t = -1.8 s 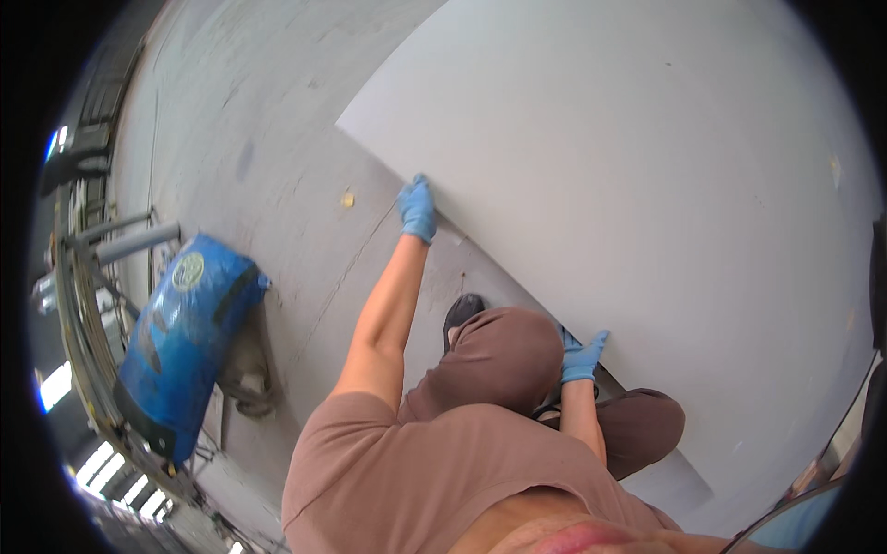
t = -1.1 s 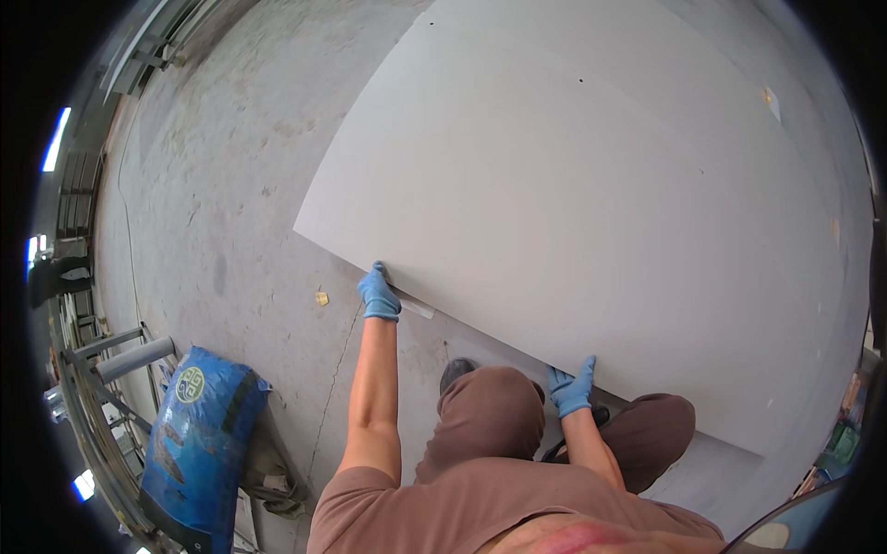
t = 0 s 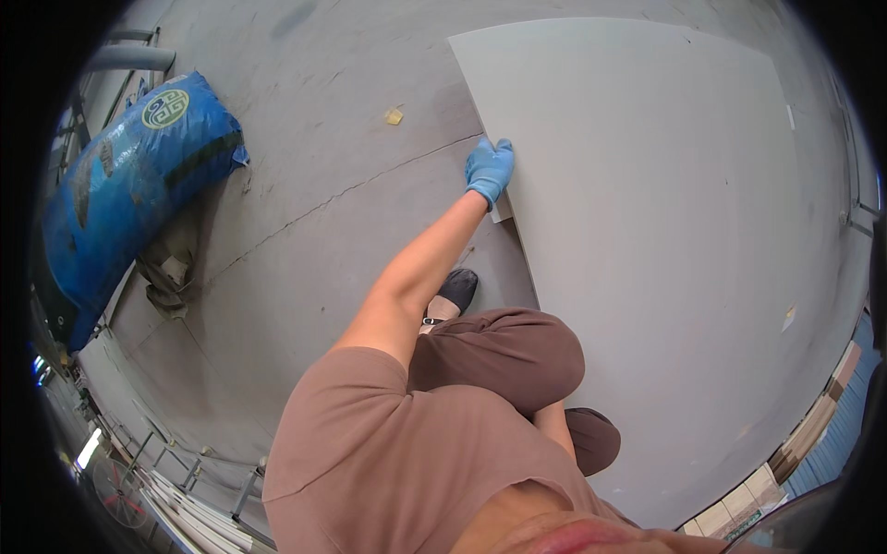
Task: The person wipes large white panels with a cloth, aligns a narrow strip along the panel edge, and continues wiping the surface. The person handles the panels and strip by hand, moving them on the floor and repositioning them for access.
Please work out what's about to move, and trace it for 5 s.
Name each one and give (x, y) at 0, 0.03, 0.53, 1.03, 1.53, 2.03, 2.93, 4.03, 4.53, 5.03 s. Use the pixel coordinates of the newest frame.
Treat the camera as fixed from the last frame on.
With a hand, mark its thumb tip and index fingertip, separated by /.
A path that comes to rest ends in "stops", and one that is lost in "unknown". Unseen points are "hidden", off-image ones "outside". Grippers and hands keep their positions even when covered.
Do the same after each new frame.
large wide white panel: (651, 235) (651, 236) (654, 232) (654, 227) (650, 224) (638, 241) (615, 242) (639, 244) (664, 283) (703, 348)
left hand: (504, 142)/(493, 148) (505, 142)/(494, 148) (508, 143)/(495, 148) (522, 140)/(494, 99) (482, 94)/(469, 101) (480, 90)/(471, 105) (523, 99)/(499, 68) (568, 174)/(579, 128) (548, 284)/(587, 233) (620, 315)/(630, 278)

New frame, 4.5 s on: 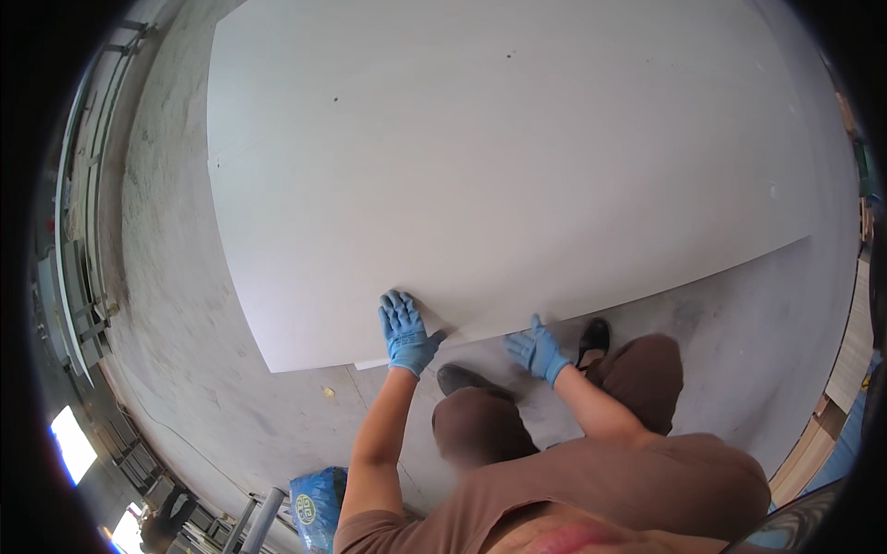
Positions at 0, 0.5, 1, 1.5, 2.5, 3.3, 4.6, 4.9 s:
large wide white panel: (485, 152) (337, 295) stops
left hand: (445, 332)/(401, 293) (463, 295)/(431, 271) (483, 489)/(471, 483) (559, 526)/(550, 512) unknown
right hand: (529, 315)/(509, 328) (581, 366)/(573, 374) (619, 424)/(612, 430) (684, 463)/(669, 459) outside/(613, 542) outside outside outside

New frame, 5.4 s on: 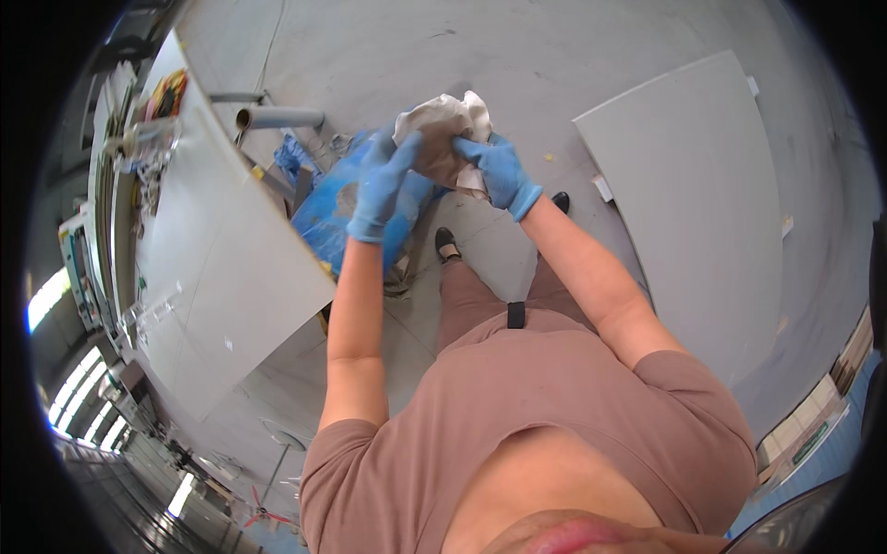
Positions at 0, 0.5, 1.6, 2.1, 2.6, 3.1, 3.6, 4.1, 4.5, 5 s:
off-white wiping cloth: (443, 138) (576, 117) (621, 135) (620, 128) (631, 140) (646, 147) (613, 134) (625, 136) (622, 115) (618, 104)
left hand: (405, 135)/(402, 118) (570, 90)/(564, 94) (630, 84)/(632, 98) (619, 84)/(617, 99) (609, 108)/(597, 105) (577, 107)/(577, 108) (596, 97)/(602, 101) (580, 88)/(587, 92) (591, 92)/(599, 97) (597, 89)/(604, 95)
right hand: (456, 139)/(450, 138) (600, 120)/(602, 101) (642, 133)/(627, 128) (651, 124)/(628, 114) (638, 146)/(643, 139) (633, 151)/(650, 144) (607, 137)/(614, 124) (615, 140)/(624, 128) (615, 120)/(622, 107) (608, 107)/(619, 95)

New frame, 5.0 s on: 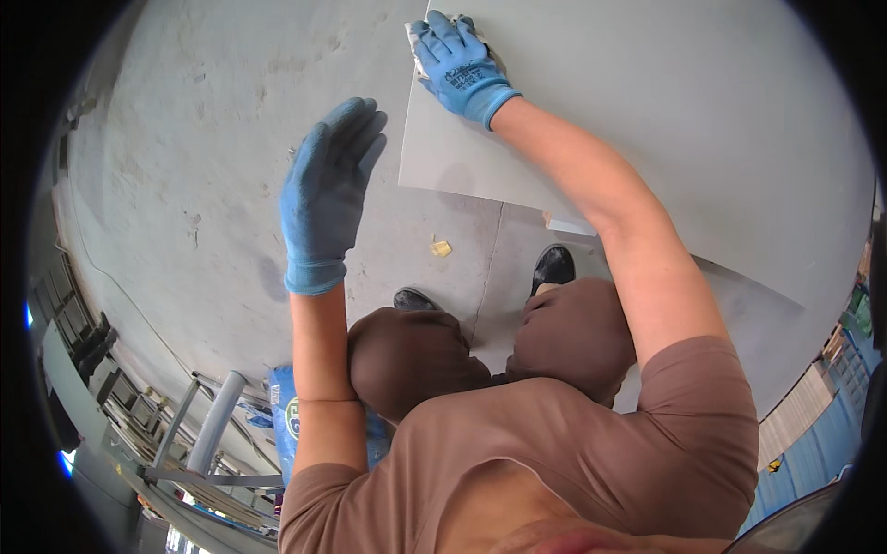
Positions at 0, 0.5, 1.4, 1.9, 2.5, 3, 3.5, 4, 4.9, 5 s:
off-white wiping cloth: (437, 48) (493, 47) (449, 84) (550, 89) (615, 141) (525, 139) (444, 218) (408, 373) outside outside
left hand: (308, 137)/(352, 106) (283, 174)/(315, 149) (290, 169)/(321, 143) (310, 160)/(333, 138) (383, 128)/(387, 122) (419, 120)/(420, 110) (371, 146)/(374, 148) (758, 519)/(758, 508) unknown
right hand: (429, 74)/(415, 35) (488, 75)/(474, 37) (447, 107)/(435, 68) (535, 111)/(548, 77) (591, 159)/(605, 127) (522, 162)/(519, 130) (470, 192)/(444, 189) (459, 320)/(437, 327) outside outside

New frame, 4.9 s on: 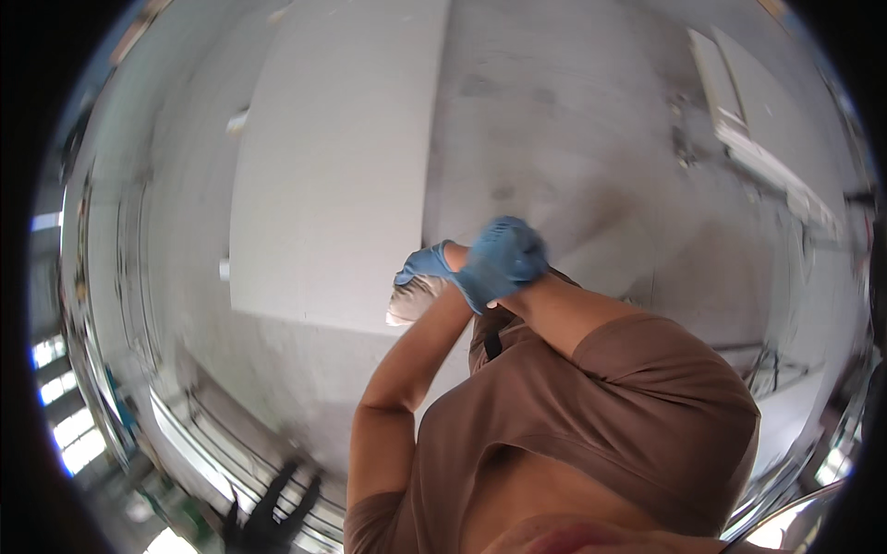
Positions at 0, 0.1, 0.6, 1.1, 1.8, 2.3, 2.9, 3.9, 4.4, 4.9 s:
off-white wiping cloth: (413, 299) (420, 283) (636, 210) (717, 271) (697, 467) (678, 453) (694, 474) (669, 488) stops
long white panel with label: hidden hidden (785, 443) (785, 443) (785, 443) (785, 443) (785, 443) (698, 508) (672, 509) (668, 512)
left hand: (540, 263)/(532, 257) (536, 247)/(526, 244) (652, 176)/(643, 180) (659, 161)/(652, 162) (756, 296)/(753, 293) (761, 402)/(758, 401) (708, 459)/(706, 469) (688, 482)/(685, 495) (680, 478)/(674, 498) (676, 480)/(668, 500)
right hand: (425, 288)/(426, 300) (446, 267)/(444, 280) (648, 196)/(636, 199) (731, 278)/(717, 272) (701, 460)/(697, 466) (684, 443)/(675, 459) (706, 459)/(698, 473) (678, 478)/(669, 490) stops

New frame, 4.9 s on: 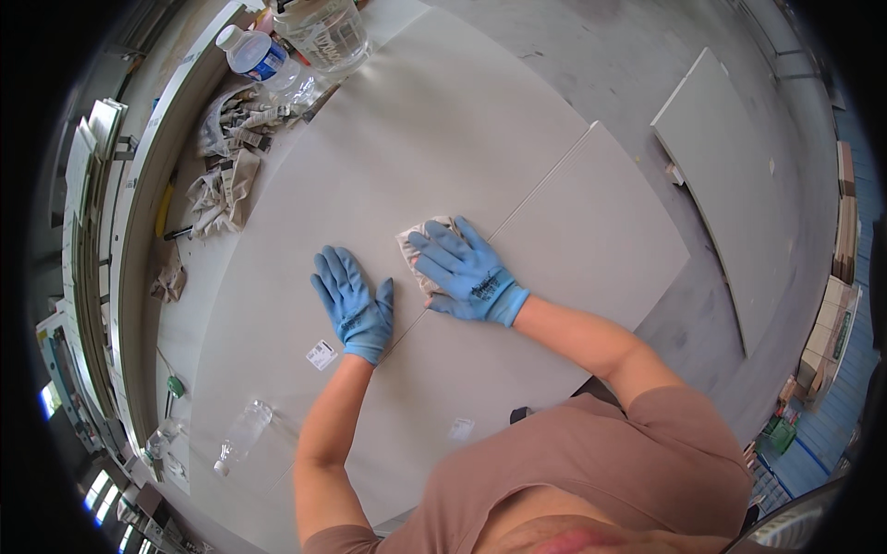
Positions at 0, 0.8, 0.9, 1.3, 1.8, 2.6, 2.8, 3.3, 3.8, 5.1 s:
off-white wiping cloth: (427, 252) (524, 161) (524, 160) (522, 160) (521, 159) (562, 139) (529, 91) (482, 46) (486, 48) hidden
long white panel with label: (374, 229) (375, 223) (377, 222) (381, 218) (385, 211) (370, 215) stops
left hand: (387, 282)/(340, 249) (378, 278)/(336, 247) (378, 277)/(335, 247) (388, 268)/(345, 238) (397, 257)/(353, 226) (395, 263)/(351, 230) (398, 269)/(353, 233) (401, 275)/(356, 235) unknown
right hand: (429, 302)/(417, 255) (515, 188)/(521, 151) (516, 189)/(520, 152) (516, 184)/(522, 151) (515, 185)/(517, 150) (552, 158)/(560, 124) (523, 111)/(526, 79) (490, 65)/(482, 33) (488, 68)/(487, 41) outside

